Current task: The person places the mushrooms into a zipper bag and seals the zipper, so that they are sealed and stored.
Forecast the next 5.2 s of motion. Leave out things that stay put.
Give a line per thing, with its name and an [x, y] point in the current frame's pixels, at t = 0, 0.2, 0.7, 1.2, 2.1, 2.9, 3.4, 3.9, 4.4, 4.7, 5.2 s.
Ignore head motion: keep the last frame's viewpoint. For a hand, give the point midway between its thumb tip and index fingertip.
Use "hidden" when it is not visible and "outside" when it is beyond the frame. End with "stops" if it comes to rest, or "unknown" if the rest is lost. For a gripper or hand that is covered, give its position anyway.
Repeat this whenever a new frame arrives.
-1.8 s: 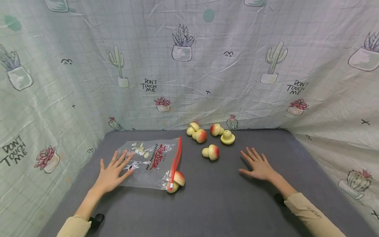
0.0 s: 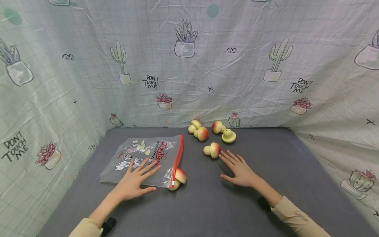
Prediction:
clear printed zipper bag with red zip: [147, 161] [147, 159] [148, 155] [150, 152] [152, 150] stops
left hand: [156, 178] [159, 176] [162, 171] [165, 166] [171, 166] [173, 168] [176, 164] [181, 157] [181, 158] [180, 158] [177, 159]

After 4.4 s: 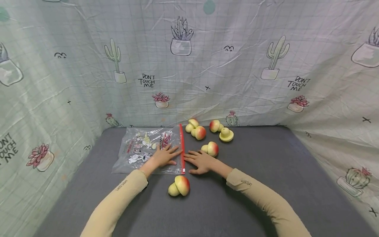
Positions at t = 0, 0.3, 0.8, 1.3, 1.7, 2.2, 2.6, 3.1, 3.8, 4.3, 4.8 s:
left hand: [178, 158] [177, 158] [174, 159] [169, 161] [167, 161] stops

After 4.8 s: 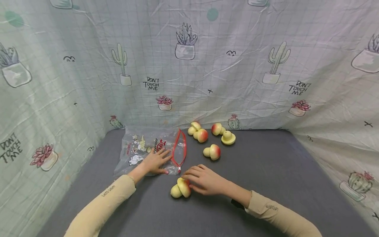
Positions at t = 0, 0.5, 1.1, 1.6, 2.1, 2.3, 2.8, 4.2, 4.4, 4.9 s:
yellow toy mushroom with red-tinged cap: [182, 189] [182, 189] [182, 189] [180, 191] [182, 190] [181, 189] [184, 188] [193, 167] [195, 164] [193, 161]
right hand: [184, 184] [176, 193] [173, 197] [174, 195] [175, 193] [176, 193] [178, 191] [187, 171] [189, 167] [189, 163]

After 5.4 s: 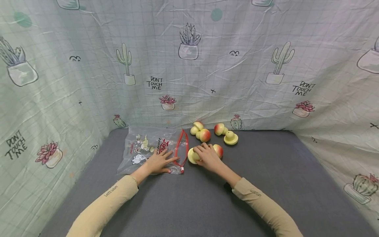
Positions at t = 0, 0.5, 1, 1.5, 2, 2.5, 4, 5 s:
yellow toy mushroom with red-tinged cap: [194, 156] [193, 151] [190, 147] [186, 145] [185, 144] [187, 140] [184, 142] [184, 142]
right hand: [193, 157] [192, 151] [189, 147] [186, 145] [186, 144] stops

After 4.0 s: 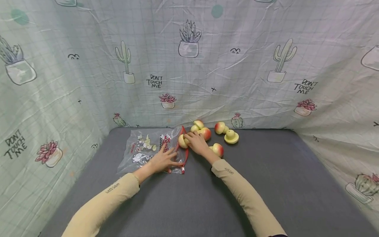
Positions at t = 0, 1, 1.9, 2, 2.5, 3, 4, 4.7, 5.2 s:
right hand: [184, 141] [185, 141] [186, 140] [186, 140] [185, 143] [183, 146] [187, 148] [184, 149] [182, 148]

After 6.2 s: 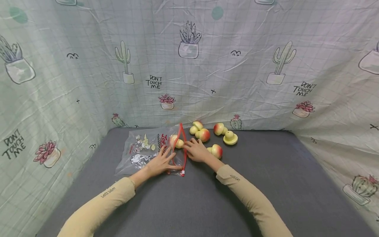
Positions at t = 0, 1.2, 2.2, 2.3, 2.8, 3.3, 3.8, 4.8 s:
right hand: [182, 150] [179, 151] [179, 150] [180, 149] [184, 147] [187, 149] [195, 152] [207, 154]

